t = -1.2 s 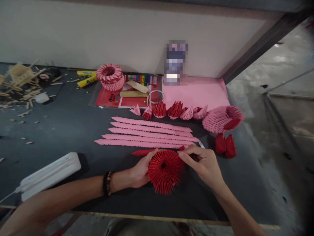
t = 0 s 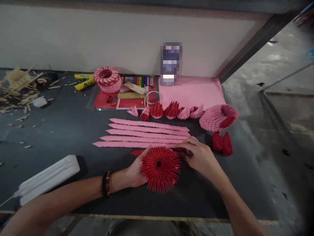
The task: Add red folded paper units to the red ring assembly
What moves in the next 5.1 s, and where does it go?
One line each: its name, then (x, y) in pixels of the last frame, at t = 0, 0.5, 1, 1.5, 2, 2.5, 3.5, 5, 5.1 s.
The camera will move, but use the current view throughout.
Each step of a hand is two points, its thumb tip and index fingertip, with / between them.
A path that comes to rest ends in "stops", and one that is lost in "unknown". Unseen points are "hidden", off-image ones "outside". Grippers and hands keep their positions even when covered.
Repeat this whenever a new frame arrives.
red folded paper unit: hidden (183, 146) (181, 149) (184, 146) (180, 148) (177, 152) (177, 154) (174, 155) (175, 152)
right hand: (181, 151)/(175, 147) (180, 146)/(179, 145) (181, 147)/(178, 145) (184, 145)/(180, 139) (181, 149)/(179, 144) (179, 149)/(178, 148) (177, 151)/(178, 152) (178, 152)/(175, 153) (181, 150)/(179, 152)

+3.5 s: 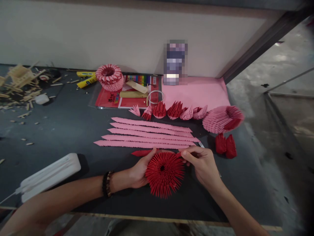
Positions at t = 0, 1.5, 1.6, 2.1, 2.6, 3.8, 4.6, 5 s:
red folded paper unit: (179, 155) (176, 156) (178, 154) (182, 153) hidden (188, 148) (181, 148) (180, 149)
left hand: (161, 148)/(174, 152) (161, 149)/(173, 155) (160, 149)/(173, 154) (156, 148)/(171, 157) (157, 148)/(171, 151) (157, 147)/(172, 151) stops
right hand: (180, 152)/(180, 153) (180, 154)/(177, 155) (184, 152)/(181, 153) (187, 151)/(183, 151) (191, 147)/(184, 150) (184, 149)/(184, 141) (186, 147)/(182, 145) (183, 148)/(181, 146)

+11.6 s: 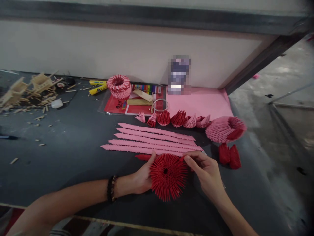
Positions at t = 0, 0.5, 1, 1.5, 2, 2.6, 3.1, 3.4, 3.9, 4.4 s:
red folded paper unit: (182, 159) (182, 159) (182, 160) (182, 159) (188, 156) (183, 160) (180, 162) (183, 159) (181, 159) (180, 159)
left hand: (162, 152)/(177, 155) (160, 150)/(176, 157) (160, 150)/(176, 156) (160, 150)/(177, 158) (158, 149)/(177, 157) (157, 150)/(171, 149) (158, 150)/(173, 152) stops
right hand: (185, 158)/(184, 157) (184, 158)/(183, 158) (185, 158)/(184, 159) (184, 158)/(184, 160) (192, 152)/(190, 155) (186, 160)/(183, 164) (182, 161)/(180, 163) (185, 159)/(182, 157) (184, 160)/(180, 157) (183, 160)/(180, 156)

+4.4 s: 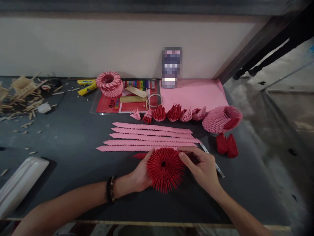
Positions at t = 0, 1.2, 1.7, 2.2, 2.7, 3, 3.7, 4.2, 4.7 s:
red paper ring assembly: (166, 169) (168, 168) (167, 170) (168, 172) (168, 172) (168, 172) (166, 168) (167, 171) (176, 199)
left hand: (158, 148)/(172, 149) (153, 146)/(173, 151) (159, 149)/(173, 151) (159, 148)/(173, 151) (159, 149)/(174, 153) (158, 148)/(173, 149) (156, 147)/(171, 147) (155, 145)/(175, 154) (164, 167)/(183, 174)
right hand: (181, 154)/(177, 150) (183, 153)/(181, 153) (182, 154)/(180, 152) (180, 156)/(179, 157) (182, 154)/(179, 154) (179, 156)/(178, 155) (184, 153)/(180, 153) (188, 150)/(181, 151) (189, 147)/(185, 151)

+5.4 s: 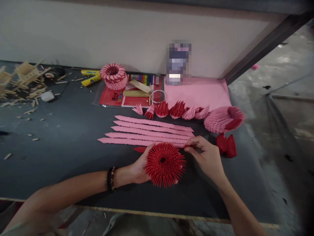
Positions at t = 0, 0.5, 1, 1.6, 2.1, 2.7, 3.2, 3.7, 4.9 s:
red folded paper unit: (187, 147) (184, 149) (188, 146) (187, 144) (185, 150) (182, 150) (192, 151) (197, 155) (182, 151)
left hand: (156, 142)/(177, 151) (156, 142)/(177, 149) (158, 143)/(178, 150) (153, 142)/(172, 146) (153, 142)/(175, 151) (155, 142)/(176, 152) stops
right hand: (184, 147)/(186, 146) (185, 147)/(183, 147) (190, 144)/(185, 145) (189, 144)/(184, 140) (185, 148)/(183, 146) (182, 150)/(180, 148) (193, 145)/(189, 153) (179, 151)/(178, 151) (183, 149)/(180, 148)

